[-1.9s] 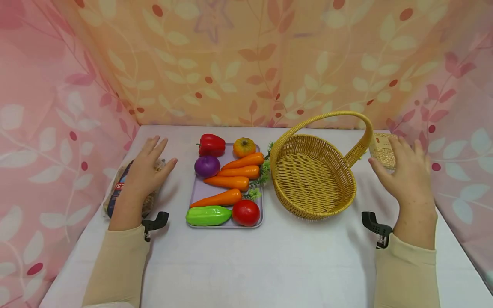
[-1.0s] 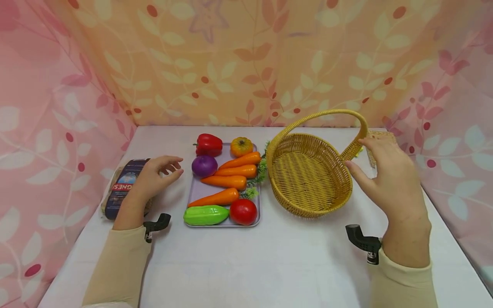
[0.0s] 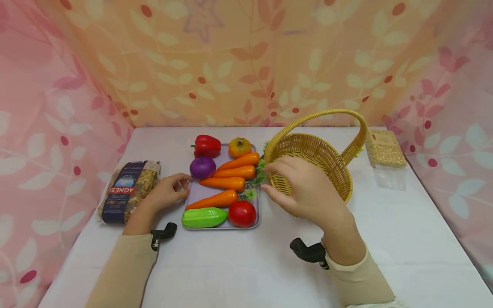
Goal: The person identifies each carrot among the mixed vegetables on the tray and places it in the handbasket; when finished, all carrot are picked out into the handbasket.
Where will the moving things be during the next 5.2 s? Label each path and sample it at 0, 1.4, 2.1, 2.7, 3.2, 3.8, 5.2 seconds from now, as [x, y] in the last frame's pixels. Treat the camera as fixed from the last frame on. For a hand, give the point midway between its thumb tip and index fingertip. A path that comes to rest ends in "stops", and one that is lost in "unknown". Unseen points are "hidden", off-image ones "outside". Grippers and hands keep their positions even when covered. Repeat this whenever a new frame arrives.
orange toy carrot: [216, 200] [214, 201] [211, 194] [229, 184] [286, 172] [331, 162] [307, 167]
right hand: [263, 182] [221, 196] [218, 194] [239, 186] [293, 177] [338, 166] [317, 166]

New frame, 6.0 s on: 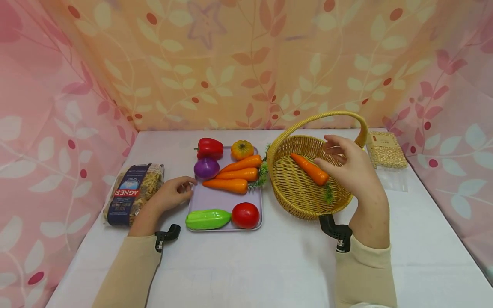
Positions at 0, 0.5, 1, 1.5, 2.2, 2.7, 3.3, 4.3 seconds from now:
right hand: [319, 148] [296, 160] [242, 181] [228, 183] [236, 184] [235, 189] [238, 191] [247, 182]

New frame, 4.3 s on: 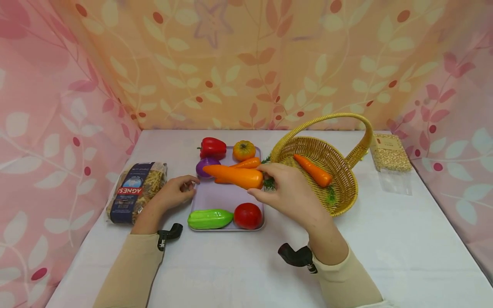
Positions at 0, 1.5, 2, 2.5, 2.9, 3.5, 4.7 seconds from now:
orange toy carrot: [236, 176] [356, 157] [351, 153] [328, 156] [321, 162] [320, 167] hidden
right hand: [251, 183] [379, 171] [367, 165] [339, 165] [331, 172] [338, 163] [285, 168]

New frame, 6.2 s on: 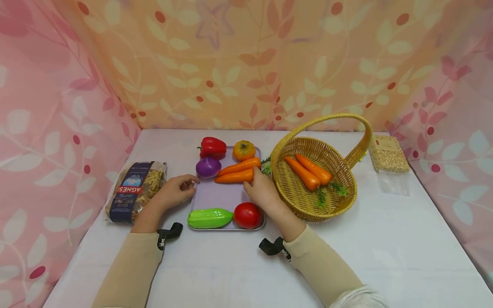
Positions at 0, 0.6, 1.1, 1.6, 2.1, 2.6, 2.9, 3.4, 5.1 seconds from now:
orange toy carrot: [239, 176] [234, 185] [233, 185] [230, 181] [241, 170] [283, 160] [310, 156] [352, 153] [315, 168]
right hand: [246, 176] [246, 184] [247, 185] [244, 183] [259, 177] [302, 171] [331, 167] [376, 165] [326, 177]

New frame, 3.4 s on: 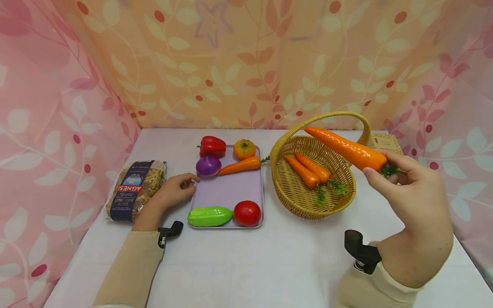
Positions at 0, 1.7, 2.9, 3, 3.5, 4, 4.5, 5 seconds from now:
orange toy carrot: [350, 150] [314, 166] stops
orange toy carrot: [243, 164] [243, 164] [243, 164] [243, 164] [243, 164] [243, 164] [238, 166] [235, 171]
right hand: [374, 162] [325, 175] [309, 153] [300, 156] [255, 176] [243, 176] [244, 164] [245, 168]

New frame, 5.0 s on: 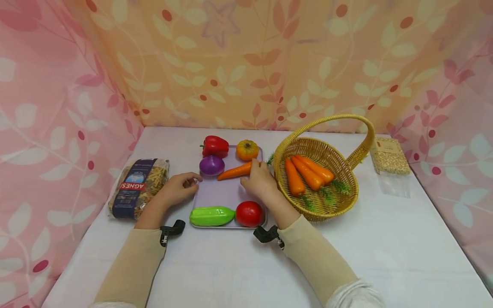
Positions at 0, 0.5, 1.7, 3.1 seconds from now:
orange toy carrot: [240, 171] [236, 181] [224, 180] hidden
right hand: [248, 169] [246, 179] [237, 182] unknown

